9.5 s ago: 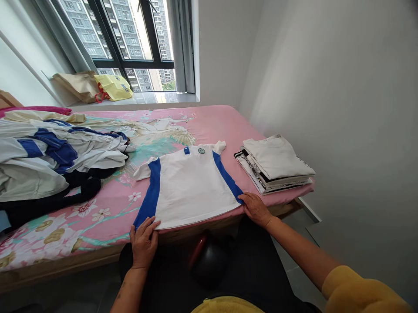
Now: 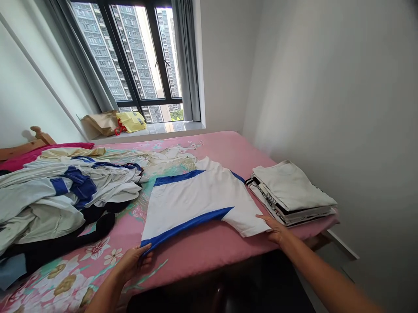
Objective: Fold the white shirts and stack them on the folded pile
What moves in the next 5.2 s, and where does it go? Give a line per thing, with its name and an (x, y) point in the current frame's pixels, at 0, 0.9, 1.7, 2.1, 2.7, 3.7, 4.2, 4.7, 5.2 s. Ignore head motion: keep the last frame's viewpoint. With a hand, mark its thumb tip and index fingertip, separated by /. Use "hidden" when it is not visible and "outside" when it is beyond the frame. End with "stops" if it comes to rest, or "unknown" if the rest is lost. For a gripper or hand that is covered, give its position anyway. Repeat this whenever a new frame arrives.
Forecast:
right hand: (252, 215)/(250, 216) (263, 228)/(261, 232) (270, 236)/(276, 242) (270, 245)/(273, 248) (256, 246)/(256, 249) (239, 252)/(245, 270) (264, 240)/(268, 252) (272, 239)/(273, 237) (250, 210)/(253, 214)

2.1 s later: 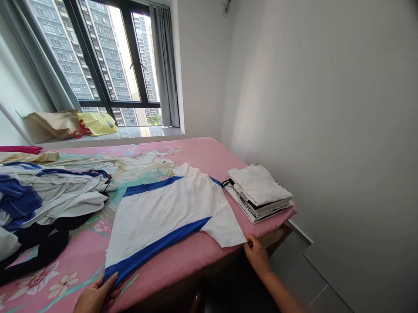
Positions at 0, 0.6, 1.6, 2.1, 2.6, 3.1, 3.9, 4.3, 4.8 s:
white polo shirt with blue collar and side panels: (175, 210) (176, 211) (173, 213) (175, 211) (175, 211) (174, 211) (157, 216) stops
right hand: (243, 241)/(246, 243) (231, 244)/(231, 247) (216, 253)/(221, 270) (238, 237)/(242, 248) (245, 235)/(247, 234) (226, 211)/(229, 214) (175, 238)/(168, 232) (190, 194)/(187, 194) (170, 193)/(174, 186)

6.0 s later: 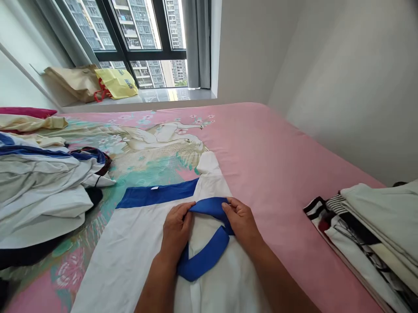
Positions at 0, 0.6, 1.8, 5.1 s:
white polo shirt with blue collar and side panels: (180, 256) (175, 256) (175, 252) (204, 256)
left hand: (188, 214)/(195, 205) (186, 210)/(190, 203) (200, 267)/(203, 261) unknown
right hand: (222, 206)/(219, 206) (225, 212)/(219, 209) (228, 248)/(214, 233) (277, 182)/(274, 181)

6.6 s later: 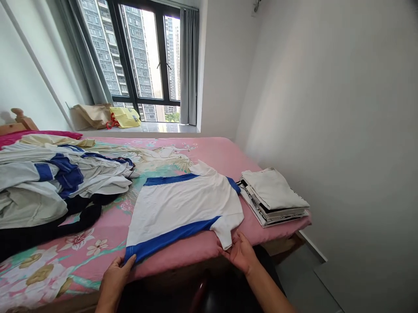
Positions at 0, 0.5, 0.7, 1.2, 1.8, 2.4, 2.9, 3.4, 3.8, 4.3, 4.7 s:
white polo shirt with blue collar and side panels: (189, 205) (189, 203) (189, 204) (189, 202) (191, 206) (195, 212) (192, 211) (191, 209) (189, 210) (188, 212) (188, 215)
left hand: (136, 253)/(133, 257) (136, 253)/(131, 257) (136, 253)/(132, 257) (136, 253)/(132, 256) (123, 255)/(120, 250) (137, 250)/(133, 253) (227, 261)/(228, 261) (210, 229)/(210, 230) (203, 232)/(201, 221) (202, 233)/(201, 222) unknown
right hand: (234, 228)/(226, 231) (234, 224)/(229, 223) (233, 223)/(232, 221) (232, 218)/(228, 218) (246, 228)/(243, 226) (245, 259)/(240, 257) (249, 262)/(249, 266) (242, 216)/(242, 213) (241, 210)/(243, 213) (244, 205)/(243, 209) (244, 201)/(243, 206)

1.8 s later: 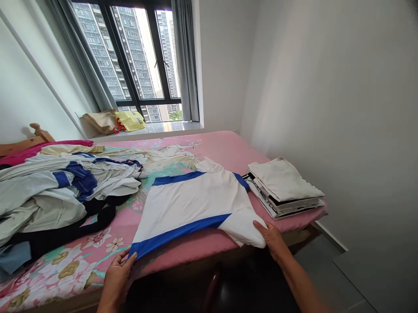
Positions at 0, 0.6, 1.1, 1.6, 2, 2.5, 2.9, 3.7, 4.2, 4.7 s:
left hand: (136, 252)/(134, 247) (149, 247)/(145, 249) (236, 255)/(238, 255) (217, 224)/(217, 225) (211, 227)/(209, 217) (210, 228)/(208, 217) unknown
right hand: (254, 222)/(252, 220) (255, 252)/(249, 250) (260, 255)/(259, 258) (249, 210)/(250, 206) (249, 203)/(251, 207) (251, 198)/(251, 202) (252, 194)/(251, 199) (227, 203)/(225, 197) (229, 210)/(228, 199) (228, 211)/(226, 198)

